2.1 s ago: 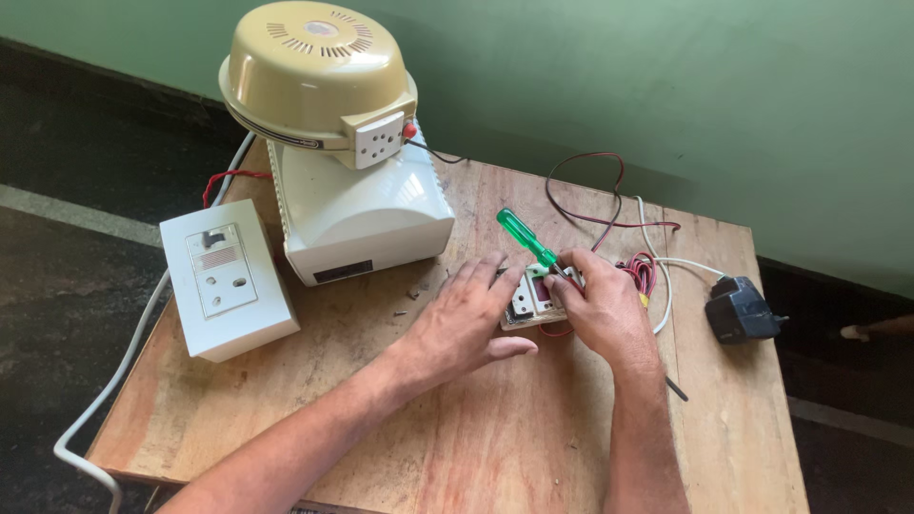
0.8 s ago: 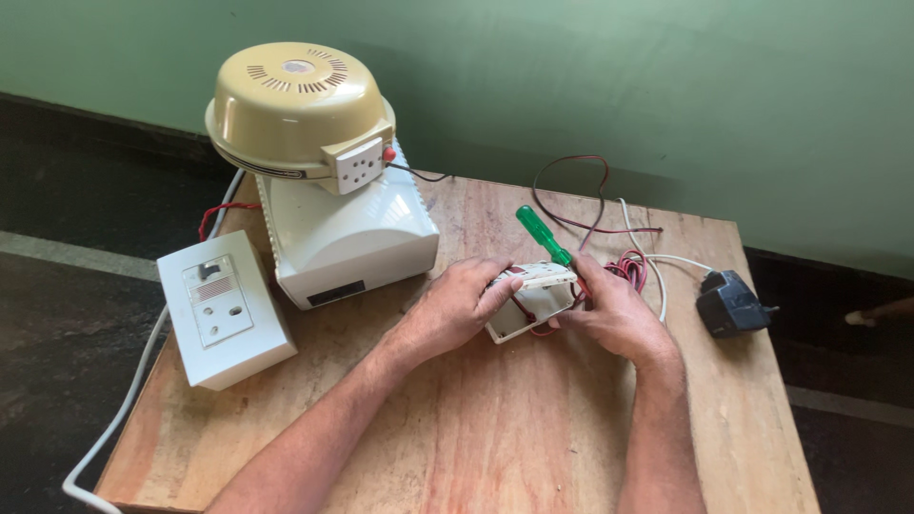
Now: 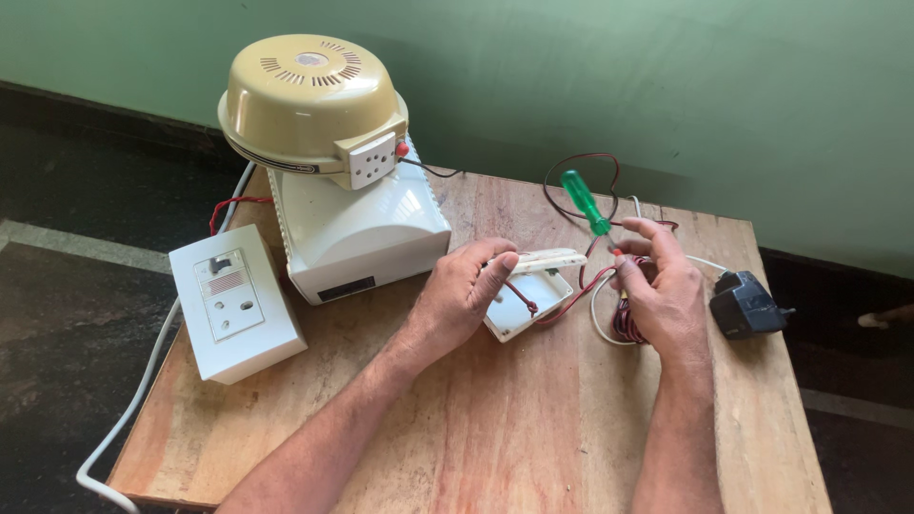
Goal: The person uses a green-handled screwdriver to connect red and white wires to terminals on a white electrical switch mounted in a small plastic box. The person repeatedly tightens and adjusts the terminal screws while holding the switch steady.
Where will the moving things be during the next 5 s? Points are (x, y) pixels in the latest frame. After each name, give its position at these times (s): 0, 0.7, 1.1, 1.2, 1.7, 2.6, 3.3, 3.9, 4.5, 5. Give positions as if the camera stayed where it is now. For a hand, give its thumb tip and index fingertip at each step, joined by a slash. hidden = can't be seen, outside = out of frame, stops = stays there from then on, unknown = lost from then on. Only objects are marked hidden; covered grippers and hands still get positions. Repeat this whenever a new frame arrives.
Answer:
green-handled screwdriver: (615, 253) (577, 291) stops
white switch plate: (543, 261) (535, 268) (526, 261) (524, 258) (503, 270) (507, 292) (510, 292) (509, 295) (509, 299) (517, 299)
small white plastic box base: (527, 303) (527, 303) (503, 318) (530, 364) stops
left hand: (513, 255)/(515, 261) (510, 265)/(511, 265) (496, 253)/(506, 265) (490, 246)/(502, 262) (466, 235)/(497, 276) (466, 240)/(503, 289) (470, 246)/(489, 280) (466, 250)/(484, 284) (443, 284)/(441, 297) (522, 288)/(506, 272)
right hand: (623, 259)/(629, 221) (538, 325)/(540, 310) (504, 328)/(500, 317) (516, 313)/(520, 309) (587, 304)/(597, 295) (537, 318)/(541, 243) (522, 329)/(527, 253) (521, 329)/(531, 257) (525, 334)/(532, 264) (528, 335)/(525, 259)

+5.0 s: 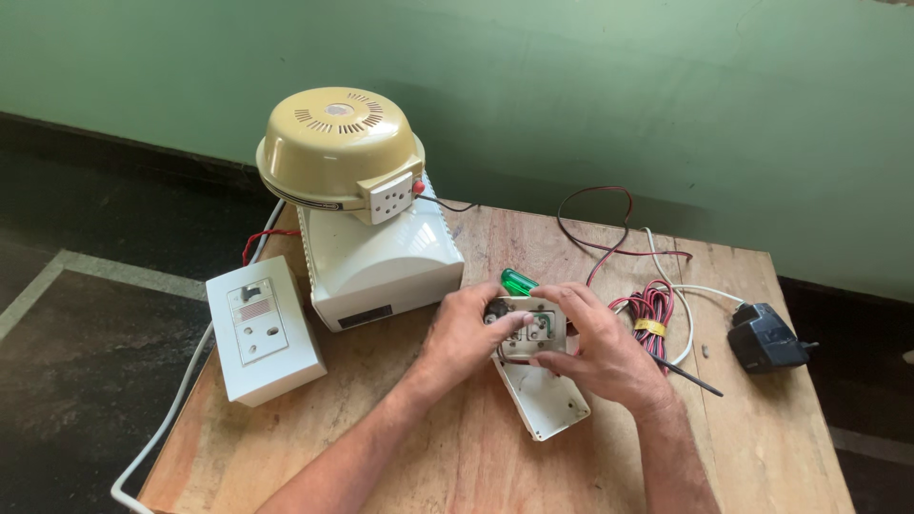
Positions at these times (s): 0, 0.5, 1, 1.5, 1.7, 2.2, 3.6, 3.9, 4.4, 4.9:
green-handled screwdriver: (591, 317) (591, 317) (591, 317) (591, 317) (591, 317) (591, 317) (636, 293) (652, 352) (699, 356) (667, 283)
white switch plate: (526, 327) (510, 318) (519, 330) (503, 339) (491, 340) (471, 354) (478, 368) (474, 370) (512, 348) (506, 338)
small white plastic box base: (544, 395) (544, 395) (546, 413) (546, 407) (546, 400) (556, 413) (581, 351) stops
left hand: (529, 316)/(515, 300) (475, 292)/(484, 297) (480, 310)/(486, 308) (462, 334)/(483, 307) (449, 342)/(472, 315) (549, 393)/(536, 363) (464, 361)/(460, 320) (479, 428)/(471, 321) (503, 399)/(511, 304) (484, 312)/(486, 303)
right hand: (536, 362)/(533, 288) (560, 314)/(572, 286) (590, 413)/(586, 383) (587, 331)/(588, 319) (577, 386)/(578, 369) (584, 391)/(594, 392) (653, 306)/(662, 302) (573, 421)/(668, 367) (646, 400)/(707, 373) (678, 271)/(683, 274)

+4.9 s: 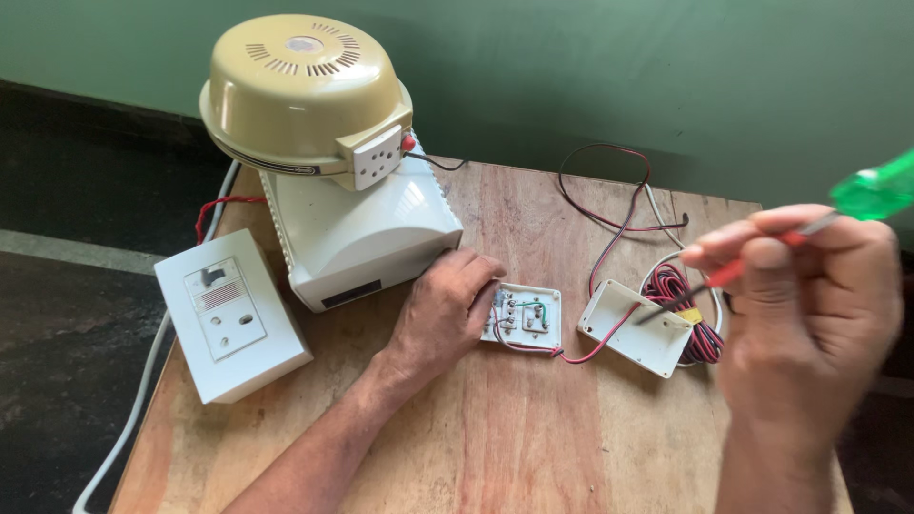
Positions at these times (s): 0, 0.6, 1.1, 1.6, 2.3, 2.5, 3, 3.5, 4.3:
green-handled screwdriver: (745, 263) (612, 291) (620, 310) (543, 311) (535, 310) (536, 311) (562, 300) (562, 352) (651, 323)
left hand: (496, 287)/(498, 277) (487, 311)/(498, 292) (492, 311)/(492, 300) (485, 310)/(493, 302) (483, 312)/(491, 303) (482, 310)/(487, 302) (481, 305)/(485, 296) (494, 351)/(490, 286) (497, 323)/(504, 292)
right hand: (765, 250)/(763, 253) (600, 292)/(613, 257) (590, 302)/(597, 308) (525, 316)/(529, 306) (515, 321)/(531, 312) (515, 321)/(530, 311) (545, 296)/(547, 298) (529, 362)/(547, 337) (675, 273)/(727, 242)

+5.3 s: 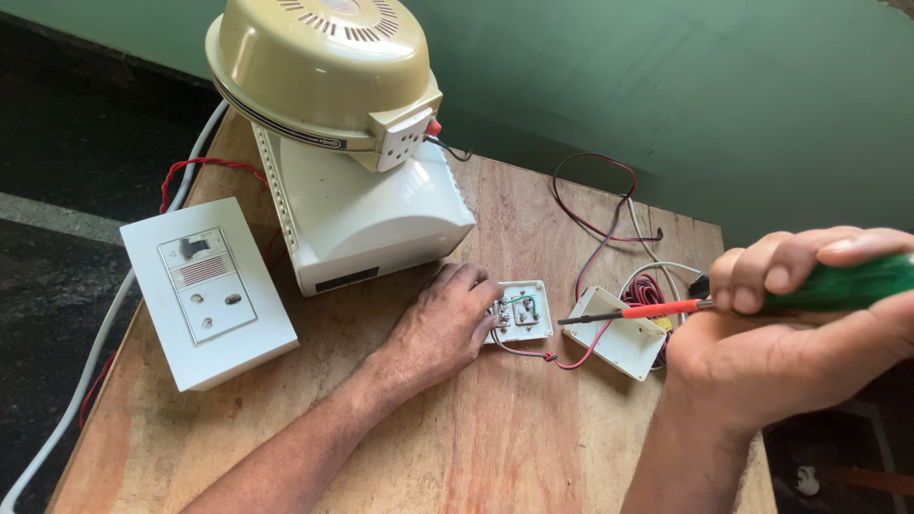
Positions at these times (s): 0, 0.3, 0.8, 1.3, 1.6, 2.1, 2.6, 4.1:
green-handled screwdriver: (700, 304) (684, 307) (675, 289) (672, 287) (665, 284) (666, 281) (666, 270) (640, 261)
left hand: (497, 320)/(495, 296) (496, 323)/(495, 300) (498, 330)/(495, 300) (498, 329)/(495, 299) (498, 329)/(495, 299) (494, 330)/(490, 300) (556, 307)/(566, 286) (575, 308)/(577, 296)
right hand: outside/(804, 297) (899, 292)/(799, 276) (882, 272)/(797, 256) (884, 267)/(796, 252) (868, 263)/(785, 241) (893, 252)/(782, 234) (847, 254)/(732, 236) (598, 290)/(614, 262)

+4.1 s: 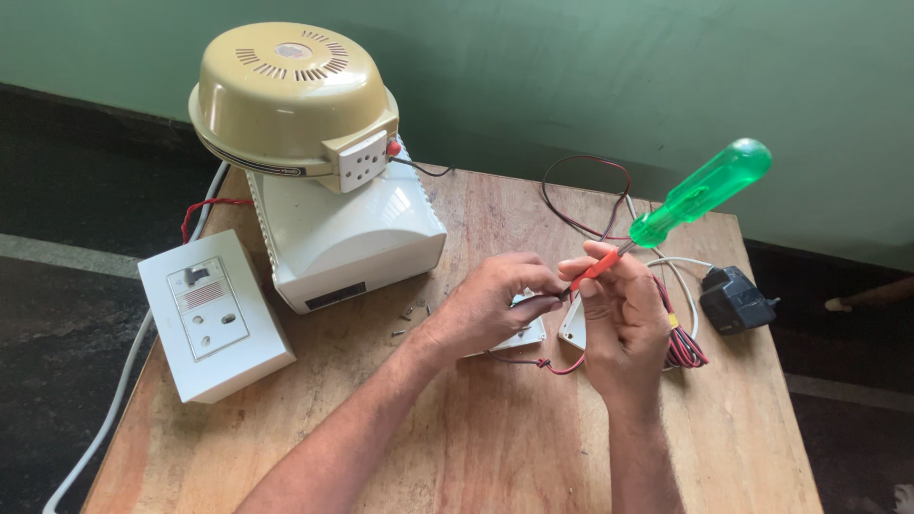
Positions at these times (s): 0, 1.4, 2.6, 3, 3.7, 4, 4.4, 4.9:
green-handled screwdriver: (620, 253) (637, 255) (569, 290) (544, 288) stops
left hand: (563, 306)/(565, 295) (523, 319)/(525, 313) (518, 317)/(527, 302) (519, 317)/(524, 305) (518, 313)/(521, 305) (515, 314)/(519, 307) (515, 314)/(515, 307) (522, 318)/(522, 308)
right hand: (579, 286)/(593, 256) (605, 276)/(600, 254) (572, 294)/(577, 288) (547, 301)/(551, 291) stops

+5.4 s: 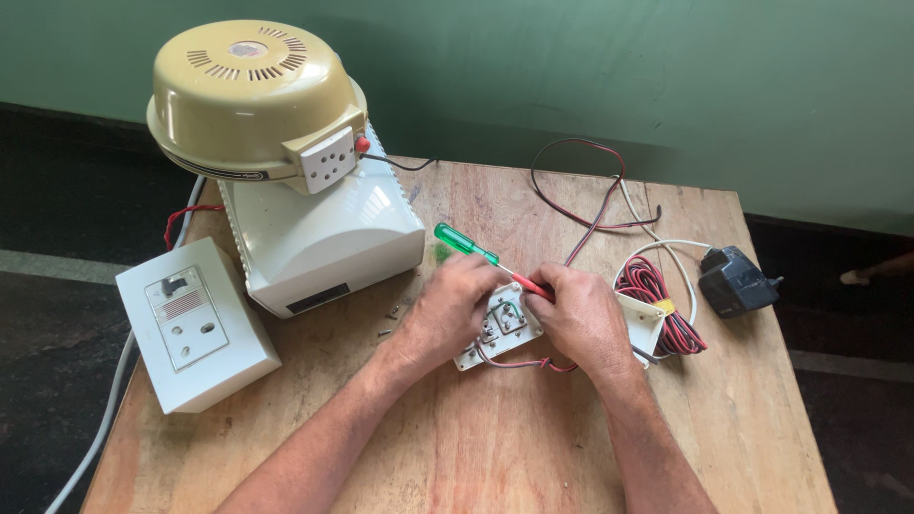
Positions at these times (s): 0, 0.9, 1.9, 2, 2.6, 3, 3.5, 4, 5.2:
green-handled screwdriver: (527, 283) (527, 282) (548, 256) (570, 254) (555, 267) (559, 258) (555, 259) (553, 259) (540, 275)
white switch plate: (500, 326) (501, 327) (494, 334) (494, 334) (494, 334) (508, 318) (510, 310) stops
left hand: (492, 294)/(508, 282) (498, 312)/(505, 303) (519, 285)/(523, 288) (517, 276)/(519, 285) (510, 266)/(518, 279) (505, 335)/(498, 294) (501, 325)/(495, 288) stops
right hand: (528, 297)/(531, 285) (526, 297)/(531, 285) (537, 272)/(538, 270) (533, 274)/(535, 273) (528, 280)/(529, 270) (538, 271)/(539, 266) (535, 272)/(537, 267) (537, 274)/(538, 267) (532, 288)/(535, 276)

